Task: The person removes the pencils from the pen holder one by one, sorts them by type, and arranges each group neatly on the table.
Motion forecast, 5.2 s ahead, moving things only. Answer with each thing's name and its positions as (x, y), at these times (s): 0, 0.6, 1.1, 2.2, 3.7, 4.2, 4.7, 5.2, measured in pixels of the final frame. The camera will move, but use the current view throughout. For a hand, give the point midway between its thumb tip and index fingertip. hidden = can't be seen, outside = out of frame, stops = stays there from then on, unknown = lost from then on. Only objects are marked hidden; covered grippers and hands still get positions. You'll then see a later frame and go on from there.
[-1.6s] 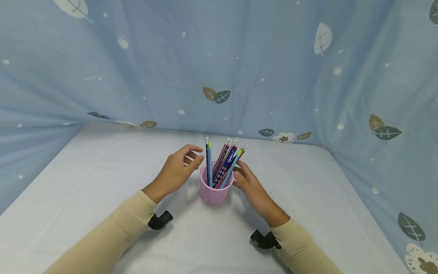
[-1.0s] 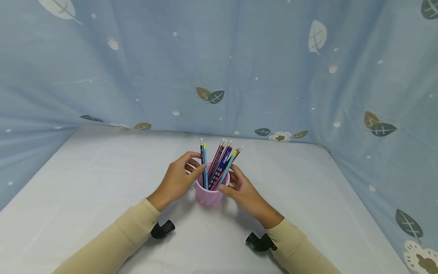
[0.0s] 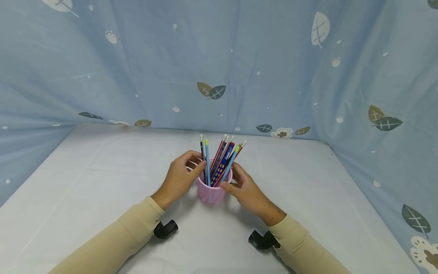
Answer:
black striped pencil: (203, 159) (203, 159) (204, 158) (201, 157) (192, 149) (189, 146) (180, 141) (178, 141)
left hand: (203, 161) (204, 161) (204, 161) (201, 153) (191, 141) (185, 137) (175, 132) (172, 130)

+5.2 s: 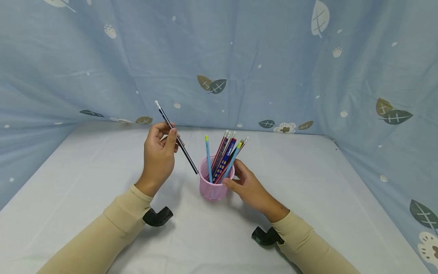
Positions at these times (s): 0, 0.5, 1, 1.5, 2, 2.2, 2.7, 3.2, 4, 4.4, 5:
black striped pencil: (177, 138) (177, 139) (179, 147) (184, 156) (187, 167) (186, 170) (184, 174) (182, 177) (182, 179) (182, 181) (181, 187)
left hand: (171, 126) (172, 127) (178, 134) (184, 144) (187, 157) (188, 160) (186, 164) (182, 166) (183, 170) (182, 169) (196, 149)

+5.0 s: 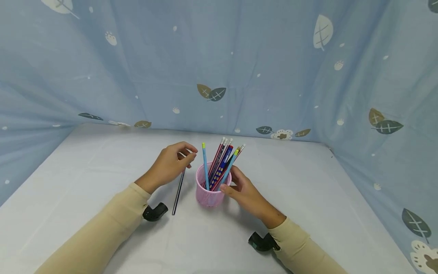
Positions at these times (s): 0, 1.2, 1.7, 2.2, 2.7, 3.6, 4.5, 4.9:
red striped pencil: (215, 161) (215, 161) (212, 164) (212, 162) (212, 161) (210, 158) (203, 150) (192, 138)
left hand: (194, 154) (213, 162) (214, 163) (213, 164) (212, 162) (211, 159) (204, 145) (192, 132)

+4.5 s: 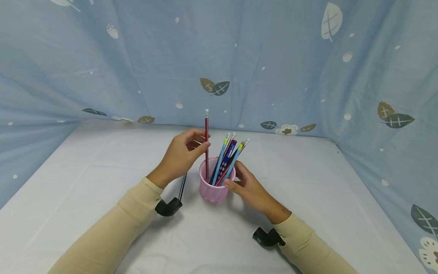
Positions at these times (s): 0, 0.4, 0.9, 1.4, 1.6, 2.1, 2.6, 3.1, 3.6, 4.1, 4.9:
red striped pencil: (207, 145) (195, 133) (190, 136) (188, 143) (189, 148) (184, 156) (183, 164) (182, 168) (182, 172) (180, 175) (178, 180)
left hand: (208, 140) (195, 127) (188, 122) (186, 127) (187, 130) (183, 139) (183, 147) (183, 151) (184, 157) (183, 161) (182, 165)

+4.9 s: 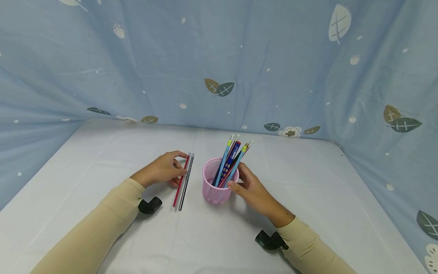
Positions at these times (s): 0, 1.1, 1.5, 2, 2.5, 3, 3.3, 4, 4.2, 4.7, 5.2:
red striped pencil: (182, 180) (183, 180) (185, 182) (183, 199) stops
left hand: (185, 165) (187, 168) (187, 168) (189, 156) (209, 145) (221, 151) (223, 154) stops

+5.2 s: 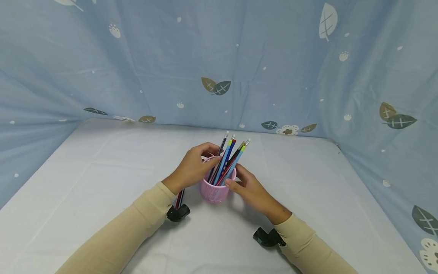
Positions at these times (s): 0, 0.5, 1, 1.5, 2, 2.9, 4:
black striped pencil: (218, 157) (215, 155) (212, 150) (202, 139) (190, 136) (182, 168) (180, 177)
left hand: (220, 155) (218, 152) (214, 146) (203, 130) (189, 120) (185, 154) (183, 164)

